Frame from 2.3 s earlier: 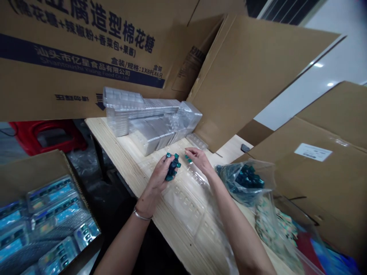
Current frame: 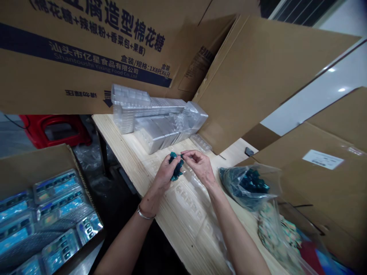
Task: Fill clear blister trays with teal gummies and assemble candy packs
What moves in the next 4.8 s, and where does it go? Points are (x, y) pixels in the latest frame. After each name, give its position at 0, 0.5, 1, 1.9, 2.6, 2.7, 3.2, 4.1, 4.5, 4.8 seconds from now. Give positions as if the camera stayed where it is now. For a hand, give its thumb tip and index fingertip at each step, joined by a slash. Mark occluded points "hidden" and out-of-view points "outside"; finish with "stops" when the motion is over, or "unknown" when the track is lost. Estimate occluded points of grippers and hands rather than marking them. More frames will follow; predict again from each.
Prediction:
teal gummy: (181, 156) (181, 158) (183, 158) (188, 149) stops
teal gummy: hidden hidden hidden hidden hidden hidden (179, 154) (182, 155) (180, 155) (188, 143)
right hand: (184, 157)/(183, 156) (185, 158)/(181, 159) (189, 157)/(185, 154) (190, 149)/(186, 150) (184, 146)/(182, 148) (179, 151)/(178, 153) (183, 154)/(181, 153) (186, 156)/(184, 154) (182, 158)/(180, 154) (189, 143)/(188, 144)

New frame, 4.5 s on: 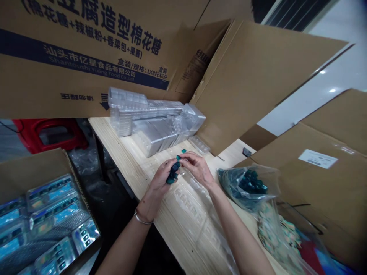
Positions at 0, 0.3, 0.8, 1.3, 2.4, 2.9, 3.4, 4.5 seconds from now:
handful of teal gummies: (173, 172) (171, 171) (172, 171) (173, 171) (171, 169) (176, 175) (166, 174) (148, 163)
teal gummy: (178, 157) (186, 145) (183, 147) (183, 148) hidden hidden hidden (180, 149)
teal gummy: hidden hidden hidden hidden hidden (180, 167) (184, 159) (167, 155)
left hand: (178, 159)/(177, 162) (176, 158)/(175, 163) (177, 158)/(176, 163) (177, 158)/(176, 163) (173, 156)/(173, 160) (179, 161)/(179, 165) (170, 159)/(169, 162) (149, 149)/(150, 154)
right hand: (181, 161)/(179, 157) (187, 146)/(186, 146) (183, 146)/(183, 148) (184, 146)/(182, 147) (182, 148)/(180, 146) (184, 167)/(182, 164) (189, 159)/(186, 156) (167, 154)/(166, 155)

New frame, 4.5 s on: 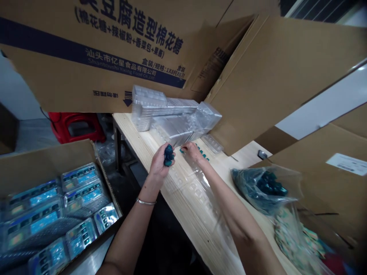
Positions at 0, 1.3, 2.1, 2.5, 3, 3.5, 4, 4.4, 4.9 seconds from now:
handful of teal gummies: (169, 156) (182, 162) (180, 164) (172, 160) (172, 159) (175, 161) (177, 163) (181, 165) (185, 167)
teal gummy: hidden hidden hidden hidden hidden hidden (180, 157) (187, 154) (193, 155)
left hand: (170, 143)/(170, 147) (185, 152)/(184, 152) (187, 153)/(184, 155) (176, 146)/(173, 151) (176, 147)/(174, 150) unknown
right hand: (183, 149)/(181, 151) (189, 156)/(186, 150) (192, 152)/(191, 149) (189, 153)/(187, 151) (187, 154)/(184, 153) (186, 154)/(183, 152) (179, 160)/(179, 157) (191, 153)/(190, 153) (195, 159)/(193, 154)

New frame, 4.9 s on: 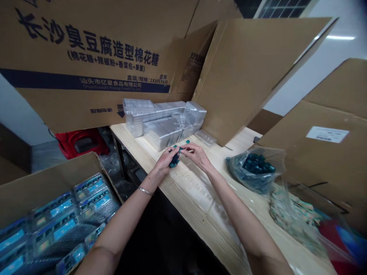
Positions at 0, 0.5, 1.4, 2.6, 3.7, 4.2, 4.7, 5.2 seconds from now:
handful of teal gummies: (174, 160) (164, 167) (168, 167) (181, 176) (175, 177) (167, 180) (166, 178) (172, 173)
teal gummy: hidden hidden (171, 162) (186, 162) (187, 162) (185, 157) stops
left hand: (180, 147)/(179, 152) (170, 155)/(168, 158) (168, 154)/(170, 159) (188, 161)/(188, 166) (183, 165)/(180, 166) (175, 166)/(174, 170) (173, 165)/(173, 168) (173, 159)/(174, 164)
right hand: (181, 151)/(180, 149) (183, 152)/(182, 152) (175, 163)/(172, 161) (188, 160)/(189, 158) (189, 163)/(187, 159) (185, 156)/(182, 156) (186, 158)/(182, 159) (174, 180)/(170, 172)

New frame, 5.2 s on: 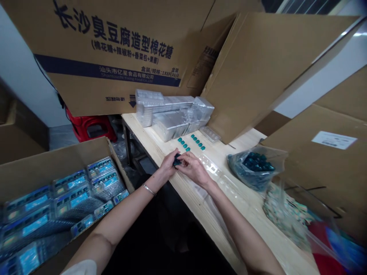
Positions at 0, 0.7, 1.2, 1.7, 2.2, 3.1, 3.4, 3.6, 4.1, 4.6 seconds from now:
handful of teal gummies: (177, 160) (175, 165) (172, 167) (172, 166) (171, 166) (170, 167) (172, 167) (169, 164) stops
teal gummy: hidden (197, 150) (194, 151) stops
teal gummy: hidden hidden hidden hidden hidden hidden hidden hidden (172, 163) (177, 154)
left hand: (179, 148)/(179, 153) (179, 156)/(177, 158) (177, 158)/(175, 159) (176, 159)/(175, 159) (176, 158)/(175, 160) (175, 158)/(174, 159) (176, 158)/(175, 160) (171, 154)/(171, 157) (169, 153)/(172, 157) (175, 156)/(174, 157)
right hand: (178, 166)/(175, 159) (199, 150)/(198, 146) (197, 152)/(194, 150) (194, 152)/(191, 149) (193, 152)/(190, 154) (191, 153)/(189, 153) (191, 153)/(189, 152) (190, 152)/(189, 149) (172, 167)/(170, 164) (181, 156)/(180, 153)

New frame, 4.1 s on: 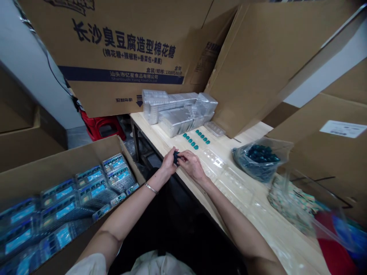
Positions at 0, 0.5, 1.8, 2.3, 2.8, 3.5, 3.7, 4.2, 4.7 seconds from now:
handful of teal gummies: (175, 158) (175, 157) (169, 151) (171, 152) (171, 153) (166, 153) stops
teal gummy: (178, 156) (182, 147) (177, 150) (179, 152) (179, 153) (174, 150) (175, 148) (172, 140) (171, 141)
left hand: (175, 147)/(178, 150) (181, 149)/(179, 150) (176, 151)/(175, 150) (179, 152)/(177, 151) (179, 153)/(176, 151) (174, 151)/(173, 151) (173, 152)/(174, 150) (171, 157)/(172, 156) (171, 156)/(171, 157)
right hand: (178, 159)/(176, 156) (186, 149)/(185, 146) (179, 152)/(175, 150) (180, 154)/(177, 152) (182, 152)/(180, 151) (176, 151)/(175, 148) (177, 147)/(176, 146) (172, 141)/(170, 142) (174, 142)/(169, 143)

